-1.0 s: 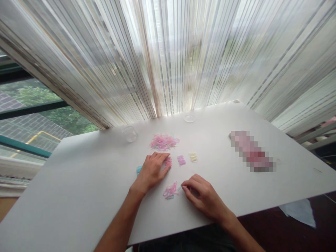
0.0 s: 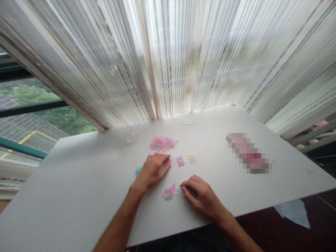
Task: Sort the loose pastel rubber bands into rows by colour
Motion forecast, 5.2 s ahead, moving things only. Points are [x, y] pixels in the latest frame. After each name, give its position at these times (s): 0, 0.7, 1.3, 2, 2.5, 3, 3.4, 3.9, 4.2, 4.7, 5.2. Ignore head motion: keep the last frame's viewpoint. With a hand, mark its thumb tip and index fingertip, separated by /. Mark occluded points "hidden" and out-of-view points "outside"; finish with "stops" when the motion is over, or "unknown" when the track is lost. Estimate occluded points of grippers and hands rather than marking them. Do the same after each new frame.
light pink band: hidden hidden hidden hidden hidden [176, 188] [164, 175] [164, 172] [142, 175] [146, 175] [154, 172]
small tangle of pastel bands: [170, 192] [170, 192] [172, 191] [173, 189] [175, 191] [177, 190] [171, 191] stops
left hand: [168, 165]/[171, 157] [164, 192]/[169, 184] [166, 193]/[169, 189] [167, 192]/[170, 189] [171, 192]/[174, 189] [173, 191]/[176, 189] [160, 179]/[162, 176] [161, 174]/[163, 173] [140, 177]/[139, 176] [143, 178]/[144, 177] [151, 174]/[152, 173]

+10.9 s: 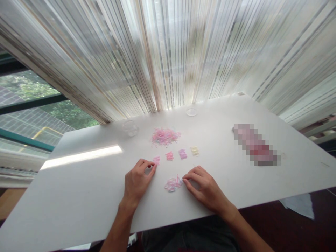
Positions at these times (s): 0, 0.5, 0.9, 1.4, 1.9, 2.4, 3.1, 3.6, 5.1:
pale yellow band: hidden hidden hidden hidden hidden hidden hidden [184, 177] [198, 157]
left hand: [154, 166]/[154, 165] [168, 180]/[170, 175] [172, 185]/[175, 182] [176, 183]/[179, 178] [170, 181]/[173, 177] [165, 181]/[170, 177] [166, 181]/[170, 179] [166, 182]/[169, 182] [167, 182]/[168, 179]
right hand: [186, 180]/[183, 182] [187, 179]/[182, 179] [184, 180]/[181, 182] [186, 180]/[183, 181] [188, 179]/[184, 181] [192, 180]/[190, 183] [188, 177]/[185, 179] [188, 178]/[185, 179] [202, 159]/[199, 162]

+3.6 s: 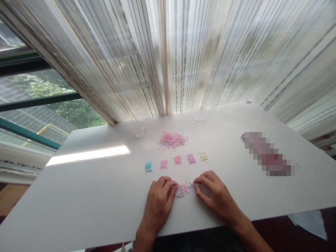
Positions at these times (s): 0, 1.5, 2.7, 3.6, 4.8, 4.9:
pale yellow band: [193, 183] [207, 163] stops
right hand: [197, 184]/[194, 186] [212, 165]/[209, 168] [206, 174]/[201, 174] [194, 181]/[191, 181] [186, 182]/[183, 183] [185, 182]/[182, 182]

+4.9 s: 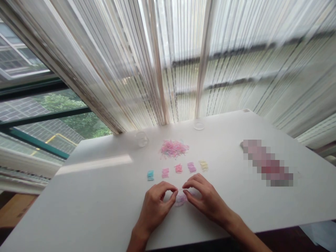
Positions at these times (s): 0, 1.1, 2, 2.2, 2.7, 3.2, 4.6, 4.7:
light pink band: [180, 190] [164, 177] hidden hidden hidden hidden hidden hidden
left hand: [174, 191]/[176, 192] [161, 179]/[162, 176] [180, 199]/[184, 197] [181, 198]/[186, 197] [181, 200]/[185, 197] [181, 201]/[184, 200] [182, 200]/[185, 198] [181, 200]/[185, 197]
right hand: [187, 190]/[183, 190] [195, 188]/[191, 191] [196, 195]/[192, 195] [197, 196]/[194, 198] [197, 197]/[193, 197] [189, 198]/[186, 199] [192, 198]/[190, 200] [192, 198]/[190, 200]

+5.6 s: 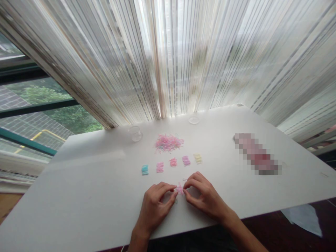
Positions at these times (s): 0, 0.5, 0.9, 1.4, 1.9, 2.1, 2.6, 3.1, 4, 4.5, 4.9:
light pink band: [177, 188] [172, 186] [158, 171] [160, 170] [160, 171] hidden hidden hidden hidden hidden hidden
left hand: [176, 192]/[178, 190] [168, 189]/[170, 188] [154, 173]/[155, 172] [155, 170]/[156, 170] [154, 171]/[155, 169] [164, 181]/[167, 179] [174, 187]/[176, 185] [174, 189]/[177, 188] [178, 192]/[180, 190] stops
right hand: [186, 190]/[184, 191] [185, 191]/[182, 189] [186, 189]/[183, 190] [186, 188]/[182, 190] [190, 181]/[187, 183] [193, 177]/[189, 177] [192, 178]/[190, 182] [191, 181]/[190, 184] [186, 187]/[185, 190] [186, 189]/[184, 188] [185, 188]/[183, 188]

